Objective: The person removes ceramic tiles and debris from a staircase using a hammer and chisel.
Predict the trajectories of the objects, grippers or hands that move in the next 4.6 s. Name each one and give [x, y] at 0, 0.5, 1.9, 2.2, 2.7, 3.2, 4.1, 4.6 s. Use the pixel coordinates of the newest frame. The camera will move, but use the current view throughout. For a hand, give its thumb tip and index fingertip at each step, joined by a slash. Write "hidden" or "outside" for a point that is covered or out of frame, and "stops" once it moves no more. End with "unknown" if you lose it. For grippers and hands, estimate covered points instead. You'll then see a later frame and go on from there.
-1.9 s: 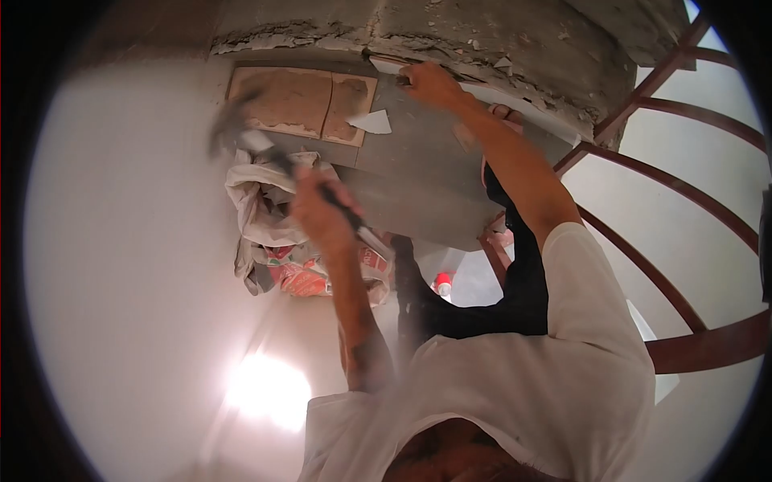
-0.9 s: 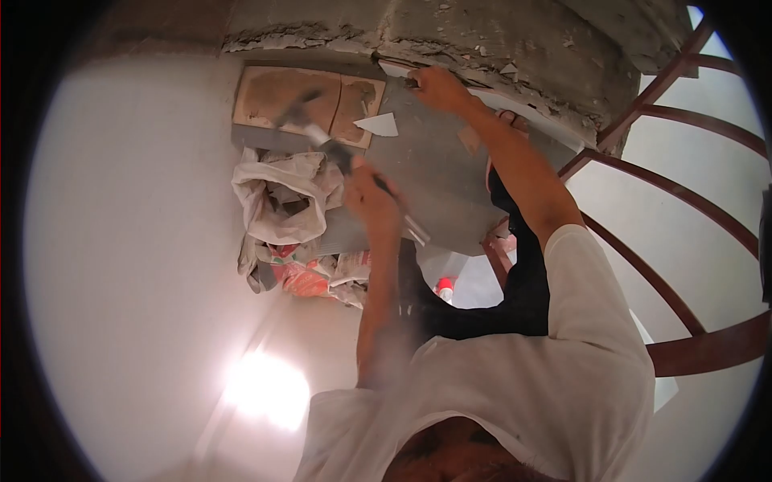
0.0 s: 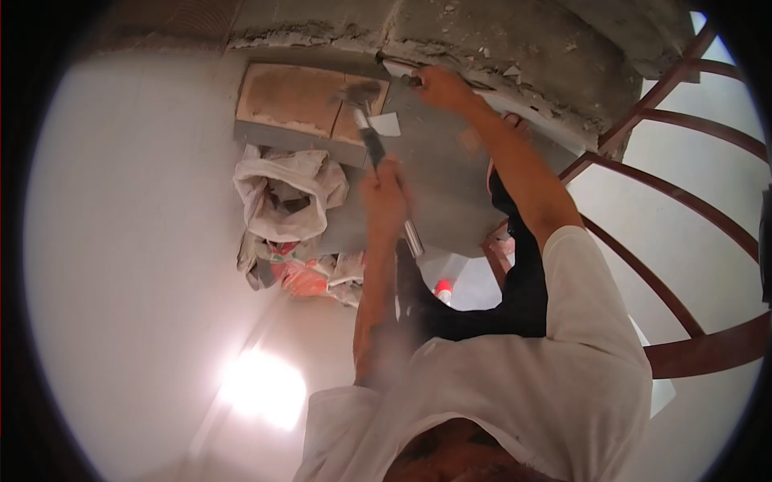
claw hammer with black grip: [372, 145] [368, 143] [384, 128] [390, 127] [369, 140] [367, 143] [420, 1] [420, 1]
flat steel chisel: [414, 82] [416, 80] [415, 76] [417, 75] [419, 79] outside [546, 26] [546, 26]
squarish tile piece with brown back: [401, 69] [401, 69] [401, 69] [401, 69] [401, 69] [401, 69] [405, 81] [399, 95]
left hand: [384, 159]/[397, 179] [385, 153]/[397, 172] [401, 142]/[407, 162] [408, 138]/[417, 164] [390, 153]/[400, 177] [398, 162]/[391, 167] [421, 99]/[433, 80] [390, 97]/[400, 87]
right hand: [414, 87]/[418, 86] [415, 87]/[421, 84] [414, 86]/[426, 87] [416, 82]/[423, 83] [417, 90]/[419, 88] outside [493, 115]/[506, 68] [497, 107]/[510, 68]

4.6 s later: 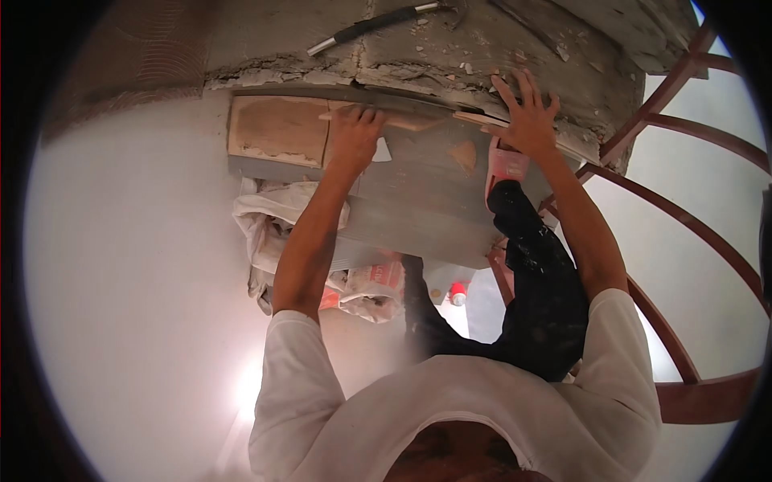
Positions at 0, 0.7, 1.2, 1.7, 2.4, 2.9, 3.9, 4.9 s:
squarish tile piece with brown back: [384, 119] [301, 124] stops
triangular white tile shard: hidden hidden hidden hidden [469, 133] [373, 117] [383, 105] [383, 105]
long tile piece with ribbed brown back: [489, 122] [489, 122] [495, 121] [508, 127] [504, 122] [492, 124] [505, 126] [511, 129]
left hand: [370, 128]/[379, 117] [390, 170]/[388, 143] [464, 122]/[470, 112] [465, 123]/[469, 117] [446, 136]/[457, 122] [430, 133]/[431, 115] [478, 124]/[481, 116] [482, 126]/[479, 121]
right hand: [485, 127]/[496, 82] [491, 127]/[497, 77] [491, 118]/[500, 77] [570, 152]/[582, 156] [564, 142]/[559, 136] [573, 163]/[552, 143] [542, 131]/[539, 129] [552, 127]/[542, 122]

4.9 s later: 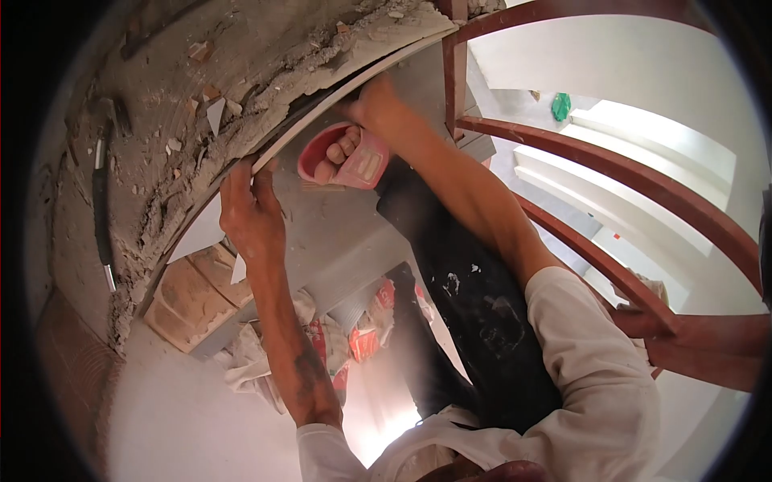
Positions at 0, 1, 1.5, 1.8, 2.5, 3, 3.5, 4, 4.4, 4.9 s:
claw hammer with black grip: [101, 183] [101, 183] [101, 183] [101, 183] [101, 183] [101, 183] [101, 183] [103, 175] [206, 247] [421, 236]
long tile piece with ribbed brown back: [314, 108] [304, 110] [331, 95] [339, 93] [328, 99] [331, 94] [319, 105] [294, 119] [357, 147] [369, 119]
left hand: [265, 166]/[254, 167] [251, 178]/[242, 175] [238, 160]/[252, 140] [245, 160]/[260, 144] [246, 163]/[262, 143] [274, 132]/[278, 128] [299, 143]/[289, 140] [111, 211]/[96, 211] [224, 311]/[212, 302] [410, 254]/[399, 239]
right hand: [360, 48]/[347, 53] [500, 138]/[491, 146] [493, 19]/[465, 16] [489, 19]/[461, 20] [487, 17]/[464, 18] [463, 26]/[448, 21] [467, 34]/[457, 33] [482, 24]/[458, 27] [504, 22]/[474, 10] [506, 13]/[479, 14]

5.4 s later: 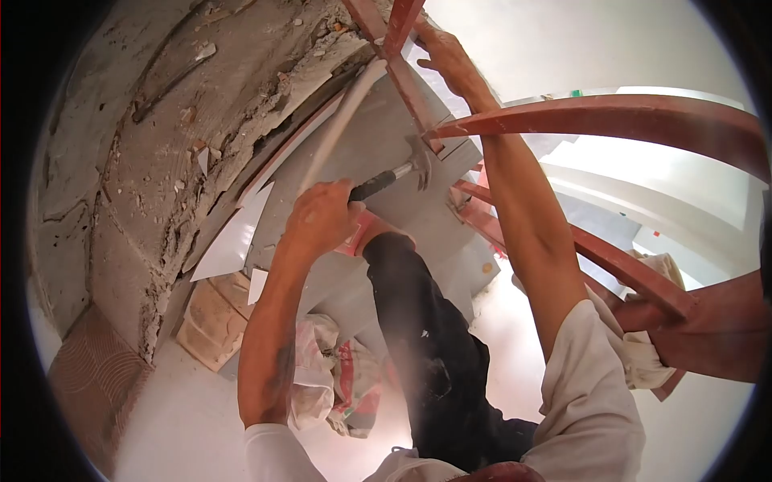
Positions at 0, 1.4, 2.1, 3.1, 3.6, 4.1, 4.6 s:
claw hammer with black grip: [374, 184] [293, 220] [293, 238] stops
long tile piece with ribbed brown back: [287, 147] [287, 147] [287, 147] [287, 147] [287, 147] [287, 147] [273, 140]
left hand: [354, 203]/[348, 189] [284, 243]/[273, 232] [353, 131]/[340, 115] [384, 104]/[357, 86] [371, 100]/[357, 89] [340, 161]/[326, 140] [341, 170]/[314, 143]
right hand: [421, 21]/[414, 25] [415, 33]/[417, 33] [419, 33]/[417, 28] [418, 29]/[413, 33] [412, 40]/[408, 47] [413, 44]/[408, 52] [417, 44]/[409, 46]

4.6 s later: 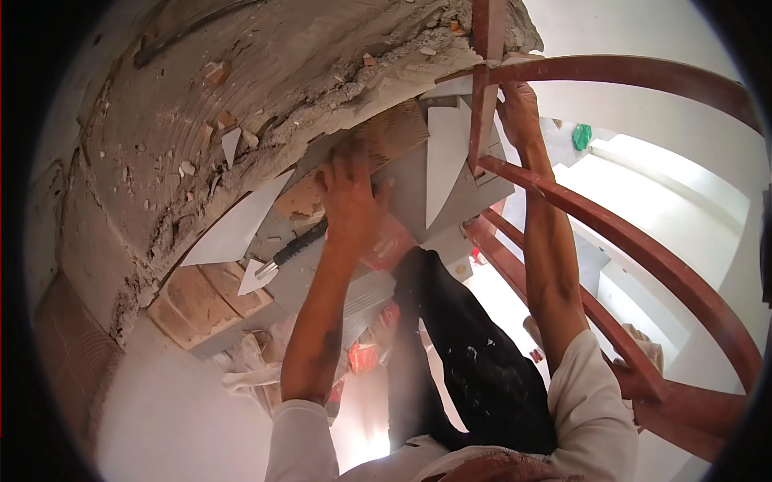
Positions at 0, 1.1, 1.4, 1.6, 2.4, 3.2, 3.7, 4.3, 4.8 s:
long tile piece with ribbed brown back: [356, 157] [251, 242] [280, 207] stops
long pointed white tile shard: [446, 154] [446, 154] [446, 154] [447, 147] [284, 244] [242, 242] stops
left hand: [385, 181]/[364, 143] [257, 267]/[239, 233] [390, 236]/[362, 205] [458, 206]/[428, 159] [280, 307]/[260, 272] [334, 218]/[334, 199] [440, 106]/[423, 90] [442, 106]/[424, 92] [444, 100]/[425, 97]
right hand: [507, 70]/[492, 65] [528, 59]/[510, 54] [523, 66]/[510, 61] [494, 82]/[490, 75] [509, 76]/[481, 73] [515, 70]/[485, 66] [505, 71]/[484, 73] [493, 86]/[488, 94] [527, 68]/[510, 72]

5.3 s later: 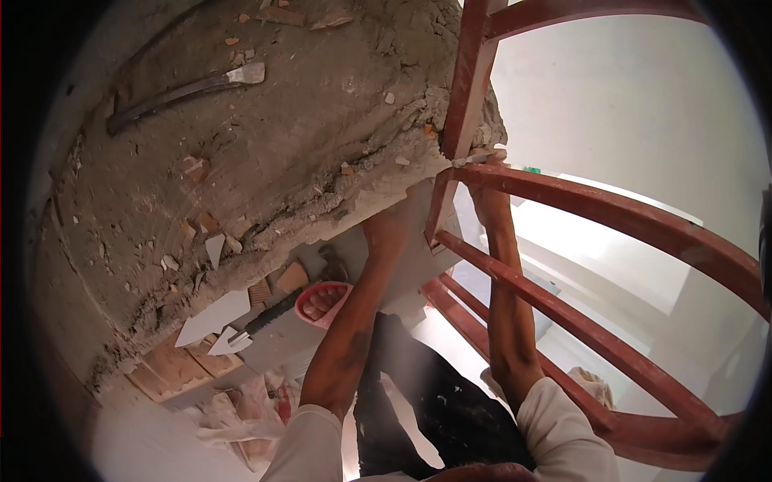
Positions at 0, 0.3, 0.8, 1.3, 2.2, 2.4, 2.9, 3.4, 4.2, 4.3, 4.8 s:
long pointed white tile shard: [216, 316] [216, 316] [216, 316] [216, 316] [216, 316] [216, 316] [216, 316] [216, 316] [206, 337] [191, 383] [253, 470]
five-sided white tile piece: [424, 176] [422, 177] [416, 186] [353, 261] [271, 479] outside [244, 443] hidden hidden hidden hidden
small white tile piece: [485, 154] [483, 156] [477, 184] [493, 216] [260, 469] [252, 453] hidden hidden hidden hidden hidden
white woven sack: [241, 422] [241, 422] [241, 422] [241, 422] [241, 422] [241, 422] [247, 426] [240, 448] [235, 432] [235, 432] [241, 440]
left hand: [412, 191]/[388, 182] [409, 198]/[381, 185] [411, 197]/[392, 170] [337, 277]/[331, 271] outside/[269, 481] outside [252, 450]/[244, 446] [229, 440]/[213, 434] [209, 365]/[190, 352] [210, 407]/[186, 397] outside/[256, 471]
right hand: [496, 156]/[470, 163] [466, 173]/[460, 169] [494, 171]/[470, 165] [506, 215]/[491, 207] [264, 477]/[268, 467] [258, 460]/[262, 451] [285, 446]/[278, 437] [280, 461]/[261, 449] [284, 350]/[281, 350] [266, 363]/[270, 363] [261, 445]/[239, 439]

